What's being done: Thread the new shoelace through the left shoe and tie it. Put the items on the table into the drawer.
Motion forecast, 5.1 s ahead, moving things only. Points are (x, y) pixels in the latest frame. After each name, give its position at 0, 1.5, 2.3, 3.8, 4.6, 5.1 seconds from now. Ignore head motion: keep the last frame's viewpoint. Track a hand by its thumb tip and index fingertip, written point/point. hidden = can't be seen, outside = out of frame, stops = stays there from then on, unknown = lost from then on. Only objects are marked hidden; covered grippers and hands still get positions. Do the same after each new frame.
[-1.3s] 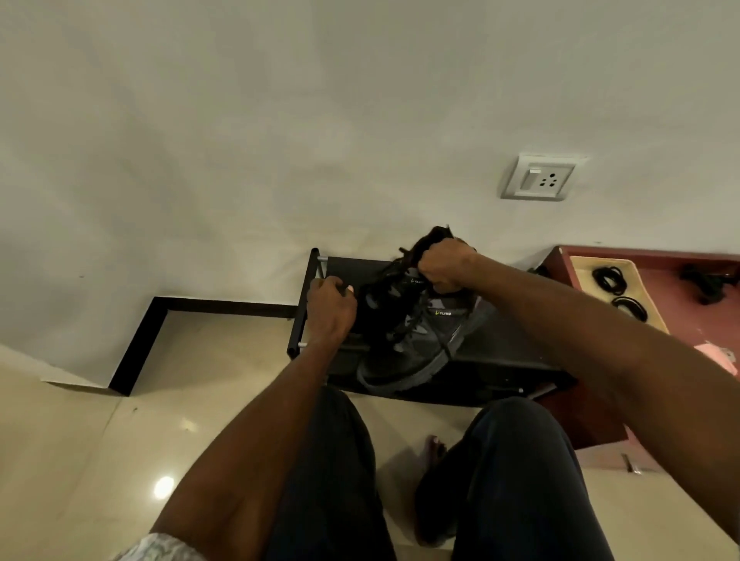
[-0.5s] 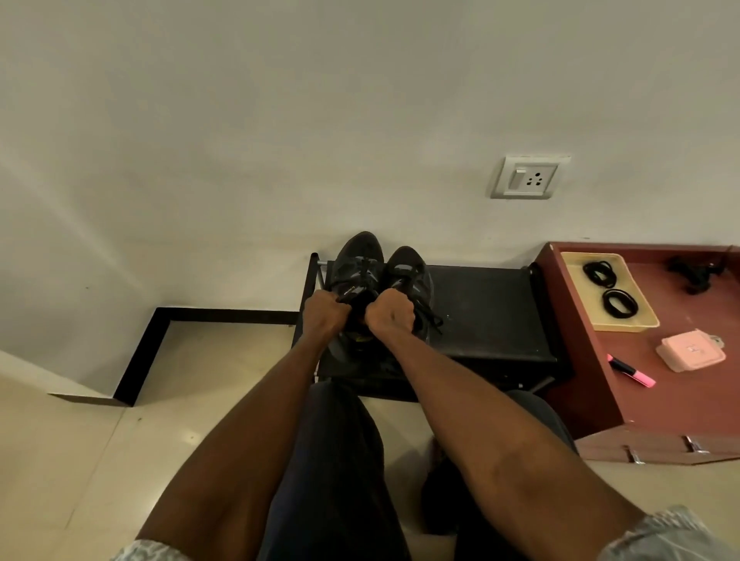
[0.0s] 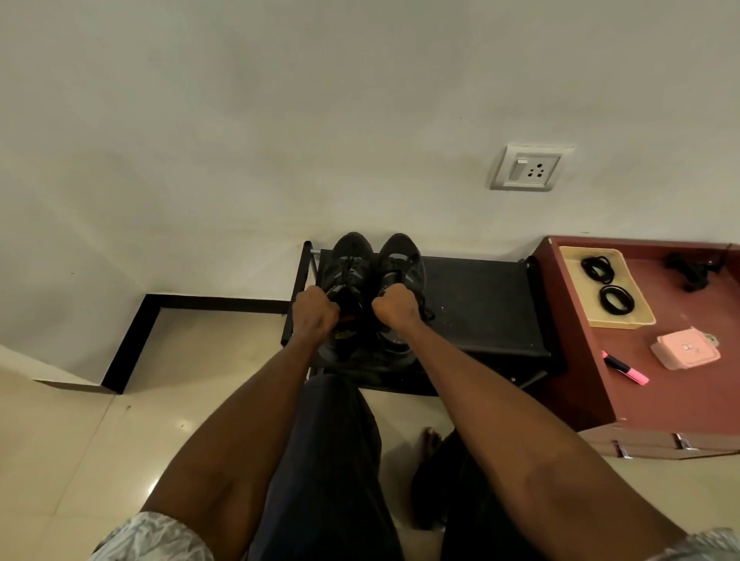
red-brown drawer: (665, 440) (665, 440) (676, 436) (730, 516) stops
pink and black highlighter: (624, 368) (624, 368) (624, 368) (624, 368) (648, 366) (690, 495)
small pink box: (686, 348) (686, 348) (686, 348) (686, 348) (712, 356) (711, 524)
left hand: (329, 305)/(326, 310) (668, 375)/(664, 365) (696, 420)/(692, 419) (700, 436)/(693, 429) (634, 362)/(631, 358) (673, 488)/(653, 478)
right hand: (383, 306)/(386, 312) outside/(737, 397) (676, 437)/(679, 442) outside (684, 363)/(726, 351) (697, 540)/(733, 517)

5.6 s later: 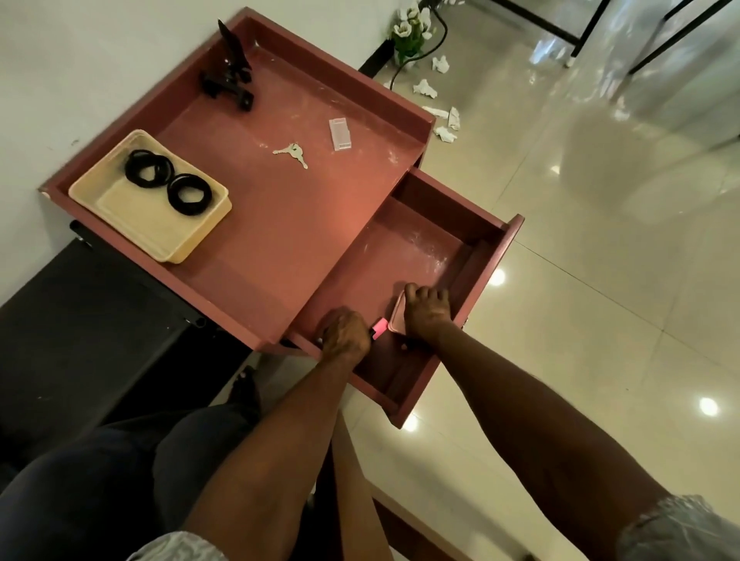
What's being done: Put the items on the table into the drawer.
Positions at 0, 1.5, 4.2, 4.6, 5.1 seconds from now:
silver keys: (293, 153) (296, 186) (354, 294) stops
small clear plastic case: (340, 133) (375, 175) hidden (419, 270) (419, 270)
black clamp mount: (229, 73) (229, 73) (418, 205) (382, 236) (380, 240)
left hand: (374, 336)/(357, 331) (295, 195)/(292, 201) (348, 242)/(302, 213) (348, 239)/(313, 219) (344, 241)/(297, 209)
right hand: (402, 342)/(416, 285) (375, 186)/(382, 181) (402, 243)/(401, 238) (387, 268)/(382, 269) (433, 260)/(459, 235)

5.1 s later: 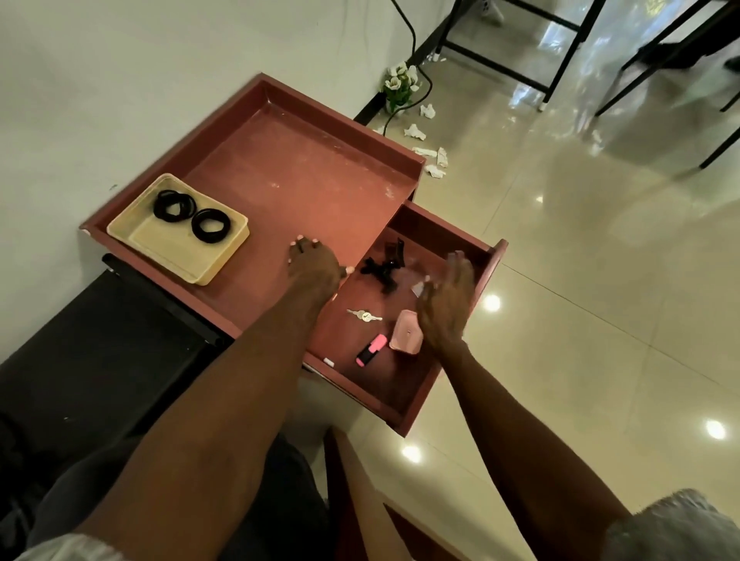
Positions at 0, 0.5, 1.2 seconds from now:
red-brown drawer: (399, 312) (389, 308) (354, 289)
left hand: (348, 267)/(305, 240) (329, 283)/(321, 277) (315, 283)/(320, 263)
right hand: (429, 282)/(451, 259) (450, 299)/(433, 305) (339, 247)/(352, 250)

